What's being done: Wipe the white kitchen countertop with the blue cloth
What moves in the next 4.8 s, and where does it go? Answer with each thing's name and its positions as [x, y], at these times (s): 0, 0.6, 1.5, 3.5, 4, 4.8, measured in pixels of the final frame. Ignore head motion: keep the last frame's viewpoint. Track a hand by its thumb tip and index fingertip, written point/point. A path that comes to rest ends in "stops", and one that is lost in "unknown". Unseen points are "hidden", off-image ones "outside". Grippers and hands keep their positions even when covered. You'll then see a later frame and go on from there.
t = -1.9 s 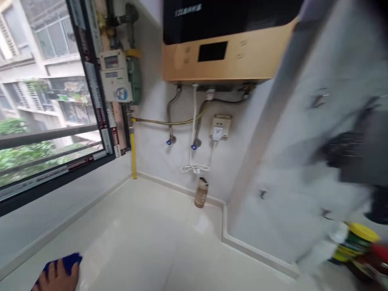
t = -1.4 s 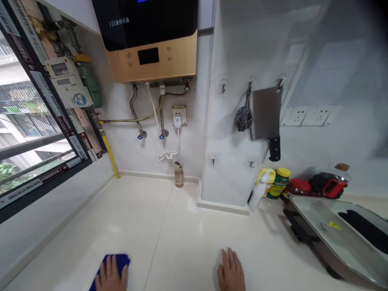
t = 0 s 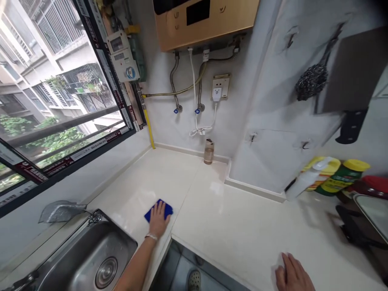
blue cloth: [158, 213] [182, 221] [212, 222] [216, 167] [213, 188] [145, 187]
left hand: [168, 214]/[164, 203] [190, 233]/[191, 216] [217, 239]/[223, 220] [223, 169]/[222, 163] [220, 196]/[223, 186] [154, 189]/[150, 183]

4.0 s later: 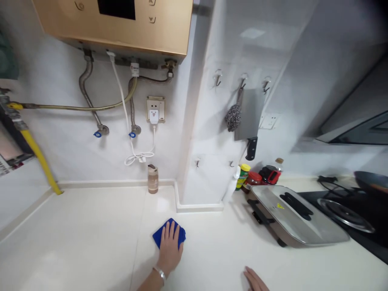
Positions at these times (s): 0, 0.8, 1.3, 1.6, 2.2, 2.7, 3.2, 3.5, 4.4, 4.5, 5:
blue cloth: [169, 234] outside outside [161, 266] outside outside outside outside outside outside outside
left hand: [179, 243]/[179, 226] outside outside/[75, 282] [176, 280]/[172, 254] outside outside/[141, 285] outside outside outside stops

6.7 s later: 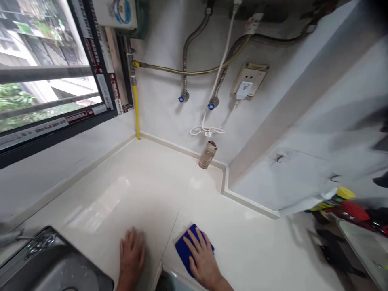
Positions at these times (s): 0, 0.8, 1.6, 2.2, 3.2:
blue cloth: [194, 248] [174, 233] [170, 194] [243, 247] [175, 241]
left hand: [140, 247]/[142, 234] [120, 231]/[108, 224] [117, 232]/[107, 223] [119, 230]/[109, 222] [120, 227]/[109, 221]
right hand: [192, 259]/[185, 240] [173, 244]/[163, 227] [165, 198]/[163, 187] [234, 247]/[237, 230] [169, 253]/[166, 232]

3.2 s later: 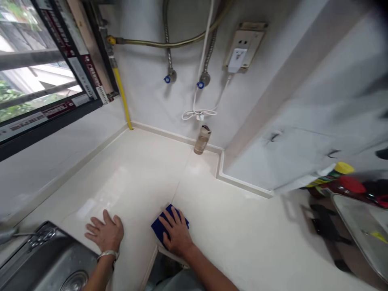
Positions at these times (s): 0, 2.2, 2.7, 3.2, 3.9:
blue cloth: [169, 225] [172, 225] [239, 240] [263, 260] [267, 244]
right hand: [163, 235]/[160, 218] [165, 239]/[161, 220] [229, 243]/[234, 227] [253, 259]/[261, 245] [252, 241]/[263, 230]

